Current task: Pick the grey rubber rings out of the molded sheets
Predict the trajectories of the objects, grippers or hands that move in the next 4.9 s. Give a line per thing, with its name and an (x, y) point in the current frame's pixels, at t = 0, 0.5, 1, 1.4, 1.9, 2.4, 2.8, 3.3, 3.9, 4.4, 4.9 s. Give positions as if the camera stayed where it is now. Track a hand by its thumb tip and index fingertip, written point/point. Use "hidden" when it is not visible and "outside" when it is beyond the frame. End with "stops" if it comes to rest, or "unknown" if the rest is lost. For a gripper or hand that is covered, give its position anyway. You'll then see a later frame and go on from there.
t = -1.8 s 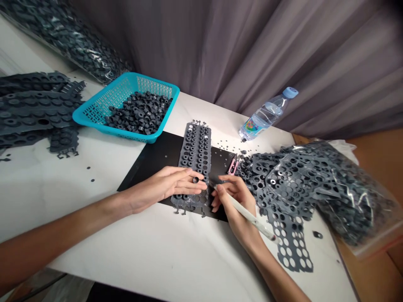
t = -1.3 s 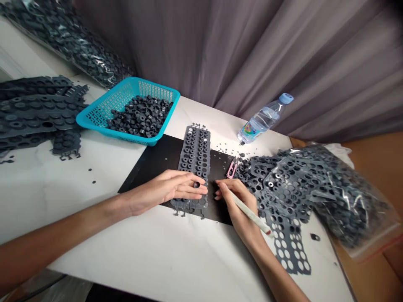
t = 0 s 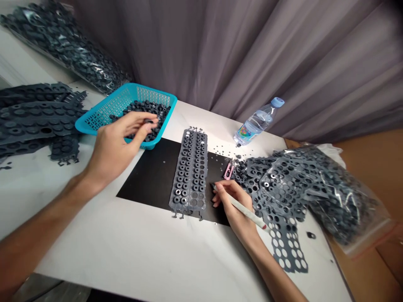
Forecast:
white craft knife: (240, 206) (240, 209) (238, 210) (237, 211) (243, 211) (242, 210) (242, 211) (241, 211) (240, 210) (232, 212) (232, 213)
grey rubber ring: hidden hidden (203, 189) (203, 189) (198, 172) (197, 182) (199, 183) (195, 176) hidden hidden hidden
left hand: (155, 128)/(160, 120) (201, 188)/(205, 183) (202, 194)/(206, 190) (202, 193)/(206, 191) (197, 167)/(199, 168) (197, 172)/(205, 180) (189, 159)/(207, 179) (184, 154)/(202, 172) (166, 138)/(171, 132) (196, 198)/(199, 193) (196, 194)/(203, 194)
right hand: (218, 184)/(217, 189) (216, 189)/(216, 192) (212, 192)/(212, 196) (212, 194)/(211, 197) (216, 191)/(215, 194) (218, 187)/(216, 192) (218, 188)/(216, 193) (218, 189)/(215, 192) (215, 188)/(213, 192) (206, 194)/(206, 197) (205, 194)/(205, 199)

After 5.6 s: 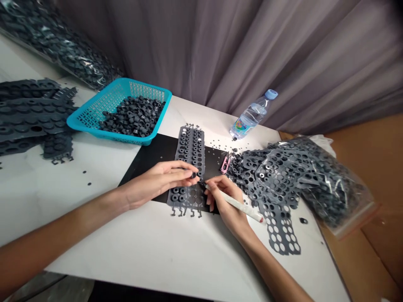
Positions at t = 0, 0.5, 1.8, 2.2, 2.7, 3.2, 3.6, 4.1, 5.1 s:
grey rubber ring: hidden hidden (197, 184) (197, 186) (195, 165) (195, 180) (195, 180) (176, 147) hidden
left hand: (193, 172)/(196, 172) (192, 173)/(200, 172) (197, 191)/(202, 184) (197, 192)/(202, 185) (196, 166)/(196, 169) (194, 175)/(201, 179) (194, 175)/(203, 178) (174, 146)/(179, 142) (191, 192)/(197, 190)
right hand: (210, 181)/(208, 186) (207, 183)/(206, 188) (209, 190)/(208, 192) (208, 191)/(206, 194) (206, 192)/(206, 196) (212, 181)/(210, 185) (212, 182)/(210, 186) (212, 181)/(210, 185) (202, 194)/(203, 195)

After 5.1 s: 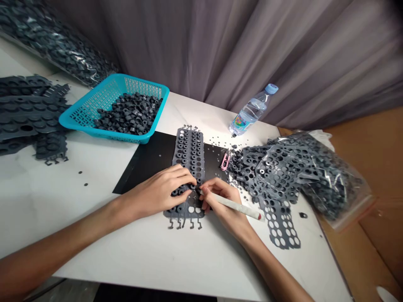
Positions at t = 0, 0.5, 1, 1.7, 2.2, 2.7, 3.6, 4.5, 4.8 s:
left hand: (191, 190)/(197, 188) (192, 176)/(193, 179) (194, 178)/(198, 177) (147, 125)/(155, 114) (199, 189)/(205, 181) (199, 186)/(204, 182) (195, 173)/(202, 173) (193, 170)/(202, 171) (148, 122)/(152, 112)
right hand: (203, 191)/(203, 193) (202, 192)/(201, 197) (211, 180)/(210, 184) (211, 179)/(211, 183) (210, 184)/(211, 186) (207, 185)/(209, 190) (214, 179)/(213, 183) stops

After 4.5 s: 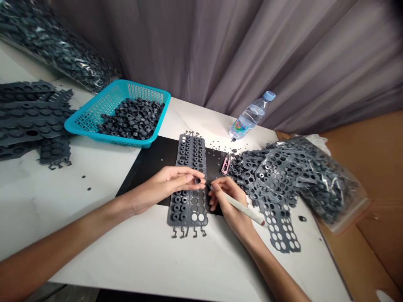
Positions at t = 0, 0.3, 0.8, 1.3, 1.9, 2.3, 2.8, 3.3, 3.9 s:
grey rubber ring: hidden hidden (195, 188) (196, 188) (189, 170) (193, 177) (195, 179) hidden hidden
left hand: (195, 174)/(203, 175) (152, 128)/(156, 117) (197, 192)/(197, 187) (197, 191)/(199, 185) (189, 165)/(193, 166) (193, 169)/(201, 175) (194, 166)/(205, 176) (168, 138)/(173, 131) (194, 198)/(198, 185)
right hand: (214, 183)/(213, 187) (214, 183)/(213, 188) (207, 190)/(207, 194) (204, 190)/(205, 194) (212, 186)/(211, 190) (212, 185)/(210, 189) (210, 185)/(209, 190) (209, 187)/(208, 191) (207, 192)/(206, 197)

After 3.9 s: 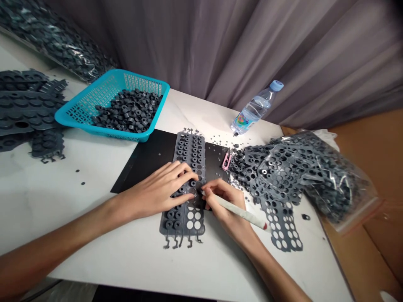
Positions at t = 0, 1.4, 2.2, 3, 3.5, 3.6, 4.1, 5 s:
grey rubber ring: hidden hidden (197, 184) (198, 185) (196, 185) (197, 187) (192, 173) (193, 180)
left hand: (192, 194)/(197, 181) (195, 184)/(197, 188) (194, 181)/(199, 184) (193, 182)/(199, 187) (192, 187)/(197, 186) (191, 187)/(196, 187) (193, 168)/(194, 169) (195, 174)/(200, 177)
right hand: (206, 189)/(204, 193) (202, 188)/(202, 194) (204, 187)/(202, 190) (204, 187)/(203, 191) (203, 188)/(202, 192) (203, 189)/(202, 194) (210, 184)/(207, 188) (211, 182)/(208, 185)

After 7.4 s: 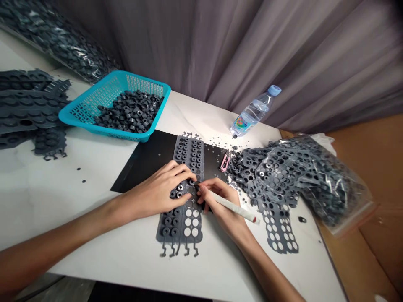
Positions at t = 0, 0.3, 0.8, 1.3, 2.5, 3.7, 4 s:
grey rubber ring: (191, 182) (191, 183) (195, 182) (188, 169) (189, 175) hidden hidden
left hand: (188, 193)/(196, 182) (189, 192)/(196, 182) (194, 184)/(195, 185) (188, 165)/(191, 164) (190, 167)/(200, 172) (158, 129)/(166, 116) (157, 132)/(162, 122)

